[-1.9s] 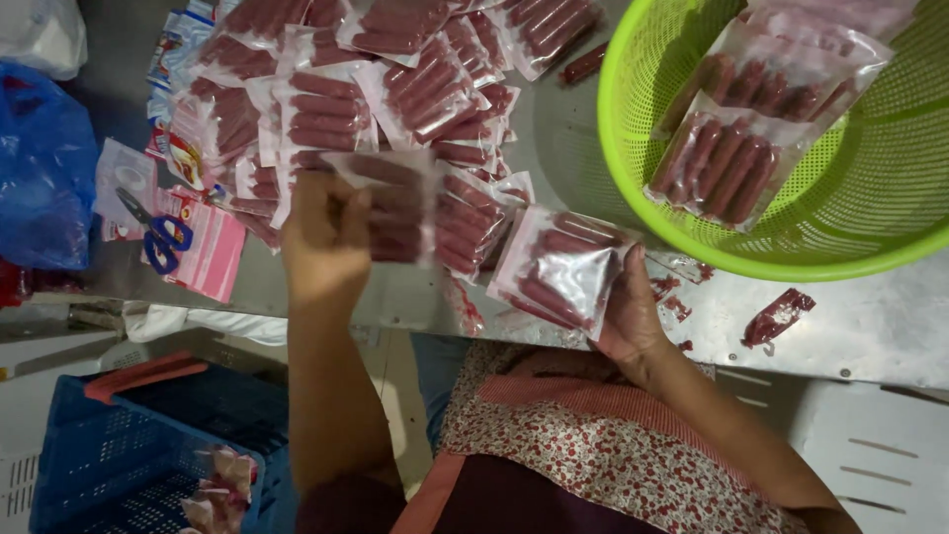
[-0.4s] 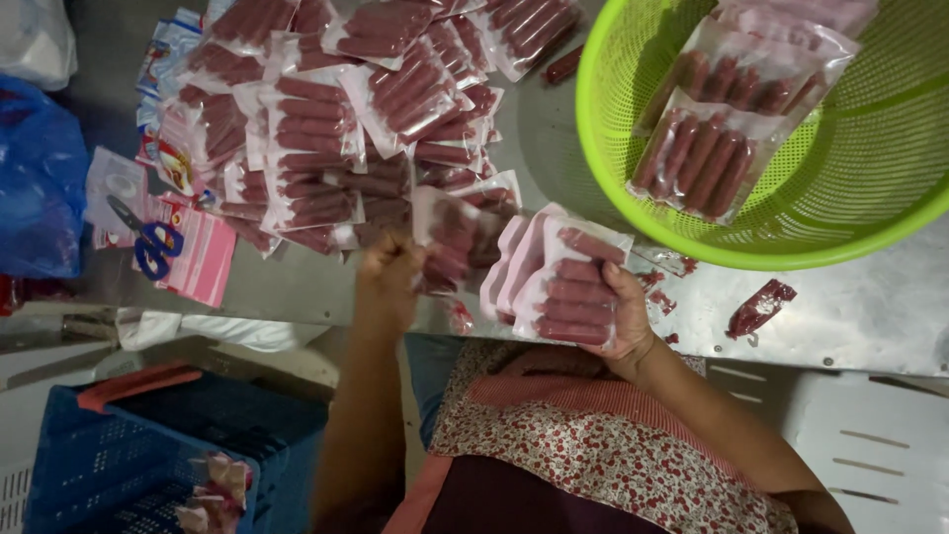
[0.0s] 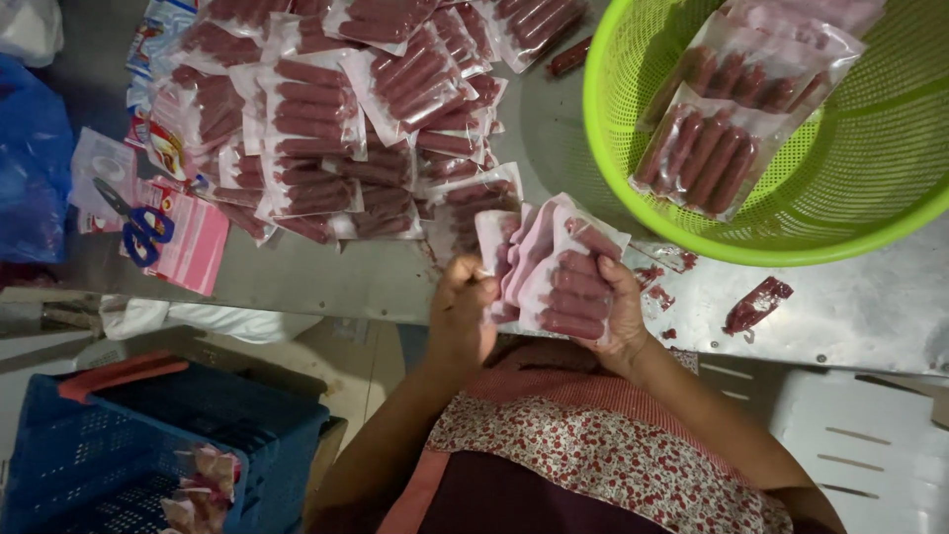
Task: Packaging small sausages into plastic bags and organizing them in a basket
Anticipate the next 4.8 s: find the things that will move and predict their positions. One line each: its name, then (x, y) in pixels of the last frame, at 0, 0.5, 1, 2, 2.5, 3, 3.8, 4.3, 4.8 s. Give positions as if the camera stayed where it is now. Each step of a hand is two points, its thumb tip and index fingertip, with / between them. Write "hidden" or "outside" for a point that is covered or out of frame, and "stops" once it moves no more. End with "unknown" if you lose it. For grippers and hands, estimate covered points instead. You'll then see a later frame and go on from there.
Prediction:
stack of bagged sausages: (552, 274) (514, 303) (540, 229) (758, 172) (758, 156) (725, 165) stops
clear bag of sausages: (412, 83) (412, 83) (412, 83) (412, 83) (412, 83) (425, 79) (553, 274) (589, 291) (573, 272)
left hand: (492, 288)/(481, 279) (525, 301)/(504, 222) (525, 262)/(593, 182) (707, 199)/(800, 164) (714, 212)/(794, 111) (417, 144)/(410, 98) (515, 317)/(509, 296) (462, 236)/(450, 234) (459, 231)/(452, 232)
right hand: (603, 263)/(586, 274) (530, 306)/(517, 299) (771, 130)/(781, 147) (787, 96)/(785, 103) (834, 91)/(832, 75) (577, 311)/(567, 300) (581, 265)/(558, 255) (646, 253)/(581, 261) (651, 241)/(573, 225)

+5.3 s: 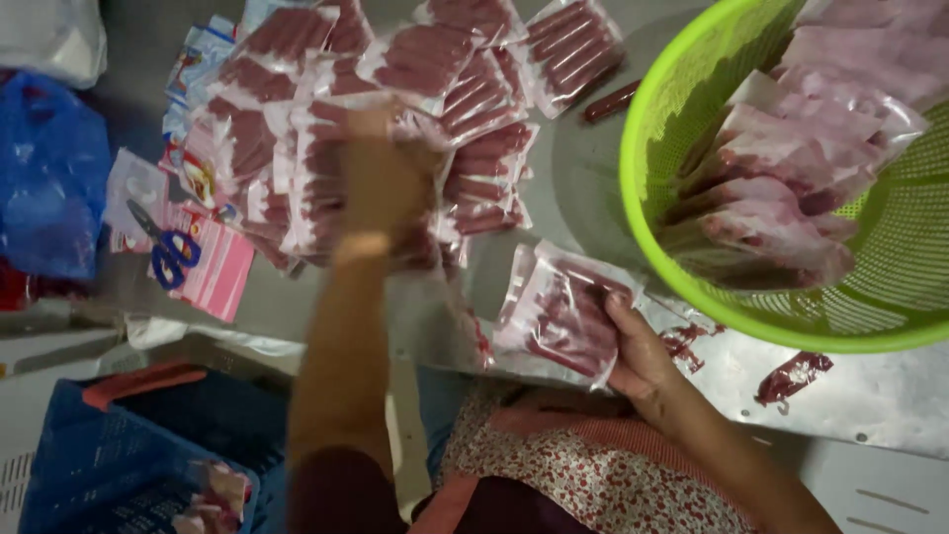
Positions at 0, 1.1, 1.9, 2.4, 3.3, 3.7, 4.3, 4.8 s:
clear bag of sausages: (541, 314) (578, 313) (555, 315) (540, 325) (568, 320) (559, 317) hidden hidden
clear bag of sausages: (418, 64) (522, 234) (575, 317) (561, 325) hidden hidden hidden hidden
clear bag of sausages: (477, 96) (477, 96) (470, 89) (553, 228) (597, 324) (582, 317) hidden hidden
clear bag of sausages: (492, 160) (492, 160) (492, 160) (492, 160) (488, 148) (515, 171) (562, 333) (563, 305)
left hand: (420, 127)/(407, 105) (455, 174)/(428, 179) (441, 117)/(438, 117) (463, 321)/(549, 283) (475, 174)/(486, 151) (506, 175)/(510, 151) (486, 346)/(492, 308) (531, 304)/(531, 222)
right hand: (605, 294)/(575, 293) (658, 284)/(564, 266) (660, 271)/(570, 278) (660, 281)/(556, 276) (670, 293)/(594, 292) (660, 282)/(576, 285) (650, 299)/(549, 292) (664, 253)/(575, 254)

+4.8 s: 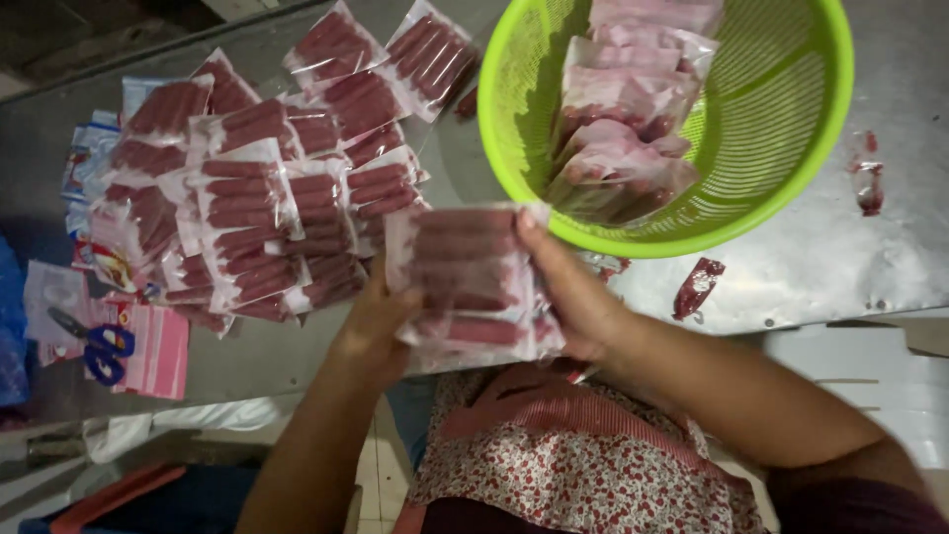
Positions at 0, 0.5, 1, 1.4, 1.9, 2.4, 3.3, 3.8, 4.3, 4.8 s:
green plastic basket: (664, 89) (664, 89) (664, 89) (664, 89) (664, 89) (664, 89) (664, 89) (664, 89) (646, 97) (652, 99)
clear bag of sausages: (467, 282) (768, 44) (757, 71) (748, 108) (709, 102) stops
clear bag of sausages: (245, 196) (245, 196) (245, 196) (245, 196) (245, 196) (245, 196) (260, 205) stops
left hand: (434, 287)/(423, 217) (746, 42)/outside (756, 120)/(740, 14) (747, 71)/(750, 24) (457, 76)/(446, 22) (274, 256)/(248, 236) (195, 213)/(194, 211) (217, 204)/(205, 201) (214, 206)/(215, 217) (213, 209)/(214, 211)
right hand: (521, 207)/(464, 233) outside/(785, 2) (807, 80)/(794, 18) (799, 88)/(795, 38) (798, 148)/(779, 80) (506, 368)/(476, 343) (501, 375)/(482, 357) (627, 292)/(611, 275) (752, 184)/(883, 33) (775, 188)/(850, 116)

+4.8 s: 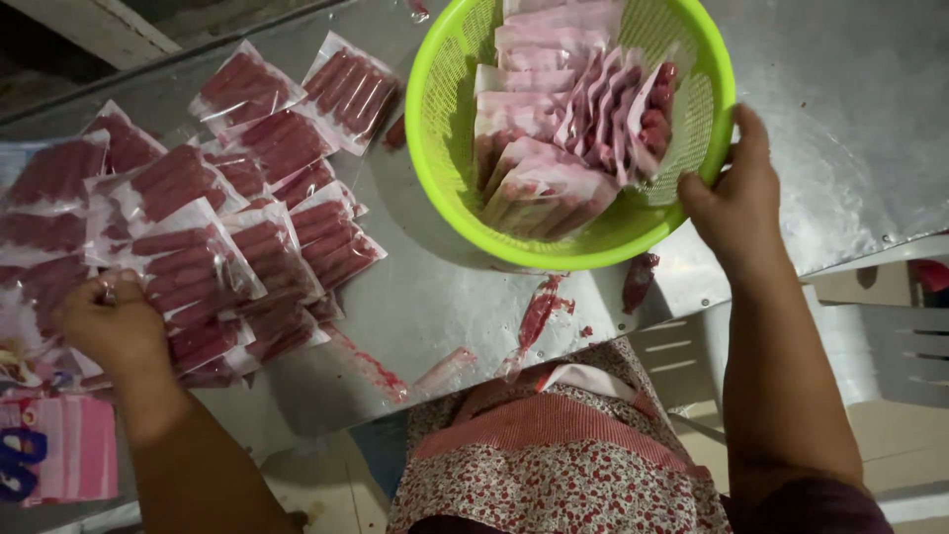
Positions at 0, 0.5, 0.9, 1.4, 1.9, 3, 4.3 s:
stack of bagged sausages: (546, 190) (546, 190) (546, 190) (546, 190) (546, 190) (561, 196) (509, 183)
clear bag of sausages: (623, 111) (623, 111) (612, 144) (609, 148) (607, 153) (625, 158) (632, 172)
left hand: (124, 275)/(126, 276) (123, 274)/(130, 293) (122, 275)/(117, 279) (118, 275)/(115, 275) (436, 211)/(443, 180) (554, 192)/(543, 182) (605, 200)/(610, 146)
right hand: (690, 180)/(739, 110) (632, 51)/(632, 49) (568, 112)/(568, 69) (580, 113)/(581, 96) (580, 132)/(579, 120) (586, 149)/(600, 139) (583, 126)/(585, 116)

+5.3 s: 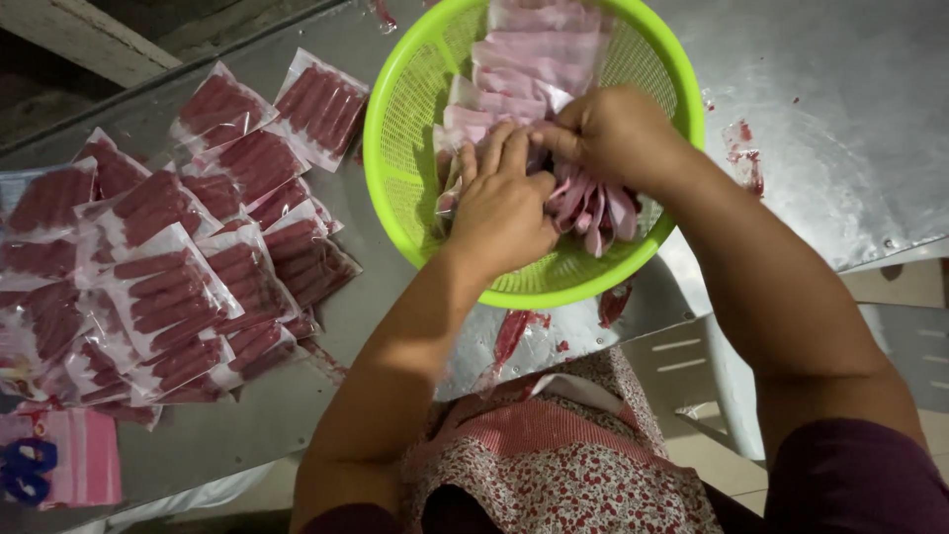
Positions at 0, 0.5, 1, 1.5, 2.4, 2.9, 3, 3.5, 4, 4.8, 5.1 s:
green plastic basket: (534, 145) (537, 157) (538, 163) (544, 163) (547, 175) (550, 176) (548, 174) (555, 169) stops
stack of bagged sausages: (457, 193) (455, 198) (480, 202) (504, 206) (482, 221) (483, 213) (480, 211) (477, 219) stops
clear bag of sausages: (593, 200) (599, 205) (595, 223) (588, 242) (575, 263) (555, 270) (555, 269) (550, 268) (568, 259) stops
clear bag of sausages: (166, 292) (166, 292) (166, 292) (166, 292) (166, 292) (166, 292) (166, 292) (166, 292) (199, 273) (344, 340) (375, 343)
left hand: (550, 226)/(546, 191) (540, 241)/(546, 217) (528, 239)/(530, 207) (518, 237)/(508, 196) (463, 235)/(435, 200) (462, 234)/(437, 205) (460, 236)/(435, 205) (391, 300)/(358, 266) (159, 302)/(143, 307) (292, 342)/(276, 338) (223, 285)/(203, 285)
right hand: (534, 135)/(581, 152) (605, 101)/(596, 87) (558, 175)/(568, 152) (563, 218)/(553, 180) (582, 258)/(553, 205) (560, 260)/(543, 205) (557, 260)/(543, 205) (557, 264)/(552, 190) (398, 477)/(358, 420) (335, 305)/(314, 297) (384, 312)/(360, 306)

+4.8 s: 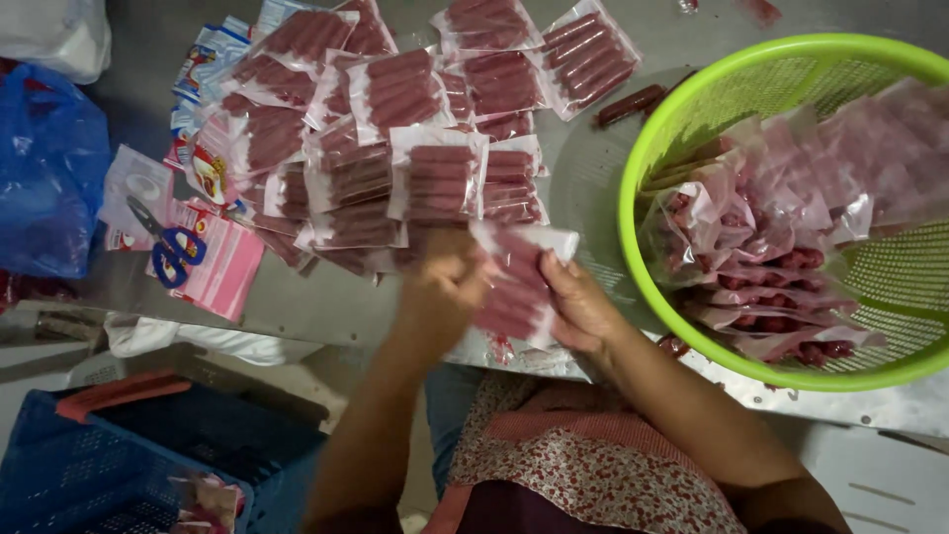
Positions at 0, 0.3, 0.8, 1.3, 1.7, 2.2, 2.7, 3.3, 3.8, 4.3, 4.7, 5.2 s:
clear bag of sausages: (519, 282) (532, 298) (548, 290) (530, 318) (526, 308) (520, 318) hidden hidden hidden hidden hidden hidden
clear bag of sausages: (439, 178) (444, 178) (436, 177) (550, 296) (556, 305) (558, 317) (548, 316) (545, 315) (595, 248) hidden hidden hidden
clear bag of sausages: (510, 185) (510, 185) (510, 185) (510, 185) (510, 185) (460, 195) (510, 298) (478, 311) hidden hidden hidden hidden
clear bag of sausages: (400, 93) (400, 93) (400, 93) (400, 93) (400, 93) (400, 93) (400, 93) (403, 102) (413, 42) (614, 253) (759, 216) (727, 258)
clear bag of sausages: hidden hidden hidden hidden hidden hidden hidden hidden hidden (464, 98) (441, 101) (427, 144)
left hand: (478, 261)/(465, 250) (418, 180)/(398, 172) (400, 134)/(388, 145) (530, 249)/(518, 245) (468, 184)/(449, 180) (452, 207)/(442, 211) (500, 288)/(490, 288) (370, 92)/(350, 102) (341, 35)/(333, 44) (517, 150)/(504, 186) (411, 105)/(375, 113) (393, 91)/(392, 85)
right hand: (542, 246)/(502, 230) (568, 274)/(530, 258) (598, 254)/(541, 243) (574, 291)/(551, 280) (590, 283)/(550, 288) (585, 299)/(544, 292) (582, 292)/(546, 299) (566, 292)/(544, 288) (676, 234)/(580, 198) (640, 244)/(586, 214) (850, 231)/(770, 185) (739, 258)/(614, 222)

